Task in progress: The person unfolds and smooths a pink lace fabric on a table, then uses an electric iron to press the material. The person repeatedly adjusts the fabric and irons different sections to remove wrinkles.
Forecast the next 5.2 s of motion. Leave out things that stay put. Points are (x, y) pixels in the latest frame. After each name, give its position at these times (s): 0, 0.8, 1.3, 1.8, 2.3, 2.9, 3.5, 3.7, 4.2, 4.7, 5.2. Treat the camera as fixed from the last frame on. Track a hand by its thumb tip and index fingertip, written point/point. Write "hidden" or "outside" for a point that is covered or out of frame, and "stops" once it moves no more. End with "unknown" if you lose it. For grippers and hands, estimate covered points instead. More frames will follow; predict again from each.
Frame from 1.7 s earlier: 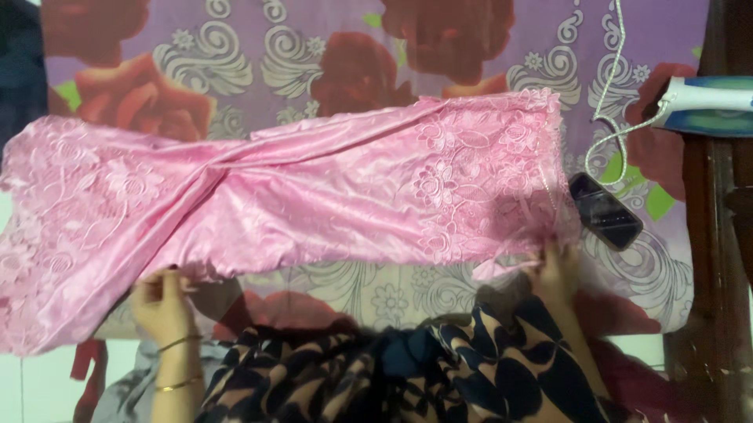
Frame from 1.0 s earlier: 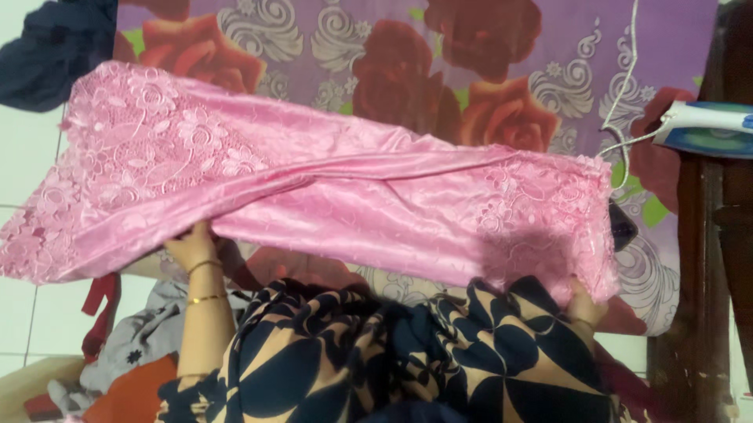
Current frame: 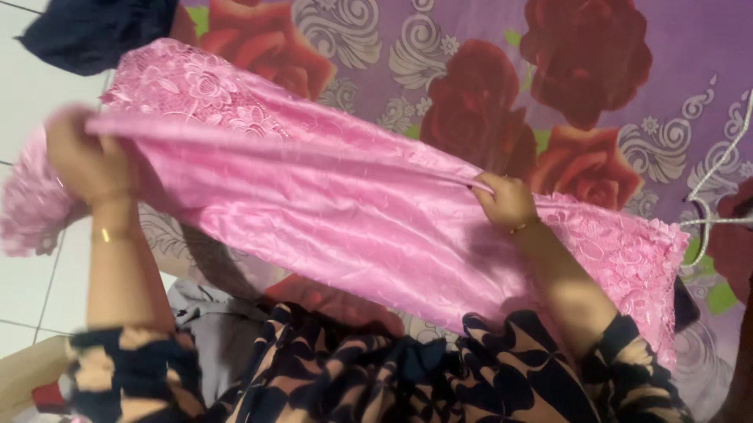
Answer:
pink satin lace garment: (341, 206) (354, 190) (357, 185) (362, 183) (347, 181) (363, 197) (338, 211) (328, 208) (330, 202) (328, 198) (337, 210)
left hand: (113, 132)/(88, 112) (343, 217)/(332, 176) (339, 219)/(330, 181) (253, 244)/(238, 237) (204, 178)/(215, 168) (173, 146)/(164, 149) (87, 198)/(49, 210) (137, 139)/(129, 120) (204, 102)/(205, 101) (185, 77)/(184, 72) (320, 225)/(291, 192)
right hand: (474, 186)/(473, 179) (490, 221)/(516, 191) (572, 297)/(604, 281) (609, 356)/(615, 363) (600, 330)/(567, 328) (600, 337)/(568, 342) (603, 337)/(578, 340) (601, 332)/(580, 336) (593, 324)/(583, 331) (588, 324)/(593, 330) (504, 307)/(528, 276)

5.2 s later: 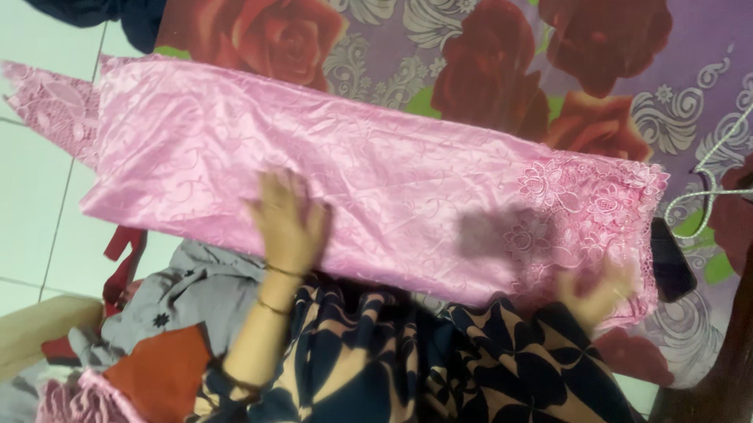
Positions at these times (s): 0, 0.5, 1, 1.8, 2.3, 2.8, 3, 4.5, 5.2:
pink satin lace garment: (341, 190) (327, 205) (321, 197) (318, 185) (306, 187) (341, 194) (367, 203) (308, 188) (330, 201)
left hand: (324, 203)/(296, 171) (238, 202)/(204, 174) (83, 206)/(111, 191) (93, 205)/(122, 198) (33, 195)/(46, 181) (270, 217)/(276, 210) (315, 240)/(326, 220) (229, 195)/(194, 170) (235, 144)/(191, 115)
right hand: (505, 286)/(530, 255) (445, 279)/(452, 241) (454, 265)/(457, 233) (463, 259)/(464, 224) (463, 257)/(464, 223) (463, 259)/(465, 225) (465, 261)/(469, 228) (460, 251)/(466, 222) (474, 252)/(479, 230)

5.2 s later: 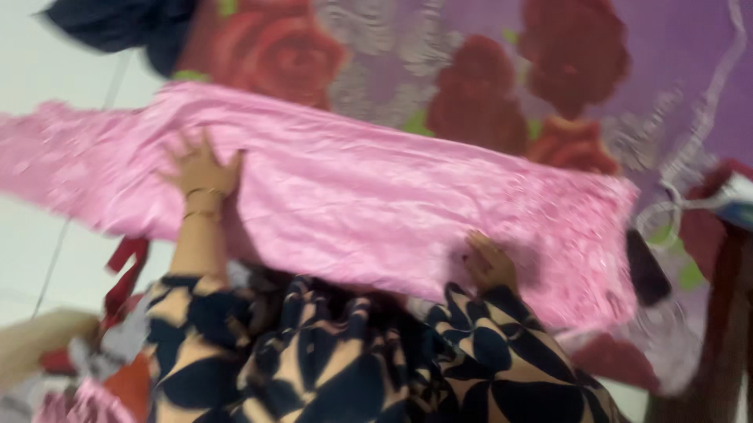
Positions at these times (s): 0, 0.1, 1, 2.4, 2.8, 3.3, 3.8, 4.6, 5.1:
pink satin lace garment: (335, 202) (322, 204) (321, 187) stops
blue and white electric iron: hidden hidden outside (653, 203) (605, 236) (745, 352) outside (594, 330) (589, 301)
left hand: (243, 150)/(200, 124) (261, 170)/(220, 141) (349, 247)/(346, 193) (484, 306)/(503, 283) (492, 317)/(505, 281) (490, 286)/(497, 271) (482, 288)/(489, 275) (477, 276)/(483, 265) (463, 278)/(463, 250)
right hand: (472, 252)/(475, 230) (499, 257)/(506, 236) (562, 277)/(576, 263) (649, 170)/(636, 157) (606, 224)/(593, 212) (721, 336)/(717, 326) outside (559, 309)/(578, 292) (557, 282)/(572, 259)

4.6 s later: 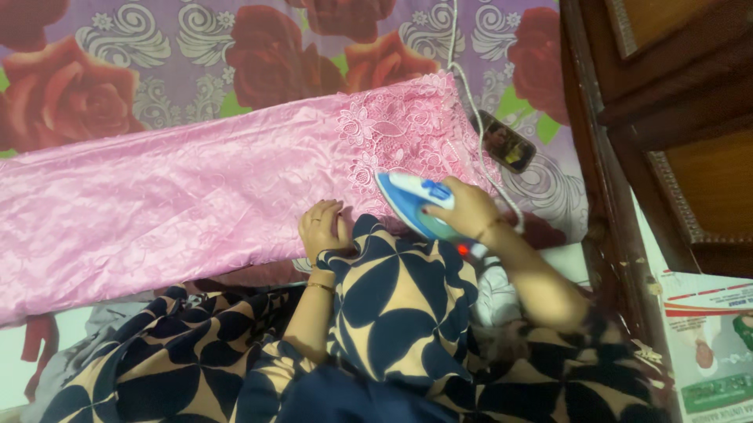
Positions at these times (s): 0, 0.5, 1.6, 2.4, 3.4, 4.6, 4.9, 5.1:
blue and white electric iron: (429, 209) (408, 186) (428, 189) (422, 188) (443, 205) (378, 148) (375, 147) (372, 141)
left hand: (342, 217)/(342, 206) (357, 228)/(346, 204) (347, 224)/(346, 202) (384, 248)/(386, 221) (397, 271)/(392, 253) (353, 223)/(343, 189) (368, 213)/(359, 184) (366, 203)/(362, 182)
right hand: (426, 211)/(441, 189) (409, 188)/(418, 163) (435, 189)/(445, 164) (425, 187)/(436, 165) (450, 189)/(454, 184) (381, 146)/(396, 144) (377, 145)/(393, 141) (375, 146)/(391, 141)

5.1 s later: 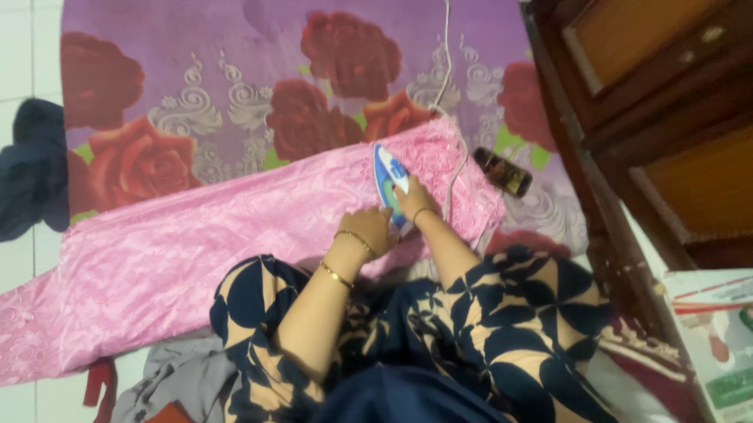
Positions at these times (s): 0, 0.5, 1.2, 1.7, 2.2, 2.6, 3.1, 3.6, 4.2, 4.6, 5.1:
blue and white electric iron: (394, 186) (393, 193) (388, 166) (381, 165) (374, 163) (376, 196) (397, 234) (396, 229) (407, 226) (404, 223) (406, 217)
left hand: (393, 234)/(388, 218) (391, 239)/(379, 221) (376, 196)/(366, 181) unknown
right hand: (396, 192)/(409, 188) (392, 191)/(403, 186) (378, 164)/(395, 161) unknown

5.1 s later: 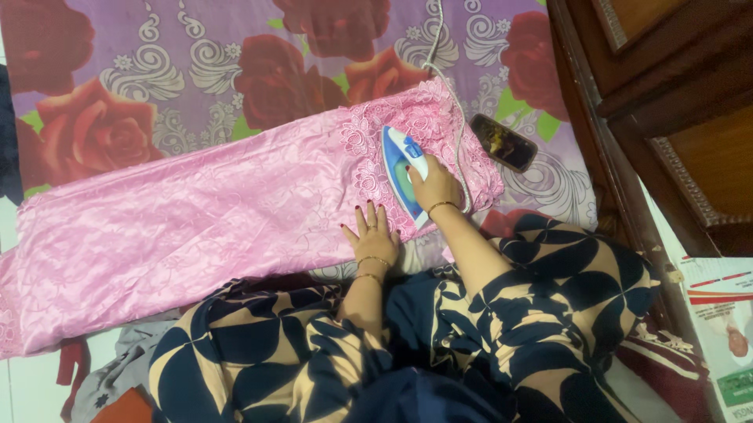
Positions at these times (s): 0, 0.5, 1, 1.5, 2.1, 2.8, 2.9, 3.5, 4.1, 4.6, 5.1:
blue and white electric iron: (407, 174) (408, 163) (382, 158) (389, 150) (411, 143) (410, 142) (409, 142) (407, 137) (423, 168) (433, 176) (428, 171)
left hand: (396, 232)/(379, 206) (394, 233)/(378, 207) (395, 234)/(378, 208) (394, 235)/(378, 208) (394, 233)/(378, 206) (409, 231)/(394, 202) (408, 231)/(395, 202) (405, 228)/(394, 201) (401, 226)/(381, 201) (416, 236)/(405, 209) (415, 236)/(404, 209)
right hand: (409, 168)/(421, 160) (410, 160)/(423, 150) (388, 157)/(397, 141) (393, 147)/(406, 135) (414, 141)/(428, 133) (413, 138)/(425, 138) (413, 138)/(425, 138) (411, 131)/(424, 135) (427, 158)/(433, 165) (434, 167)/(449, 171) (431, 162)/(447, 166)

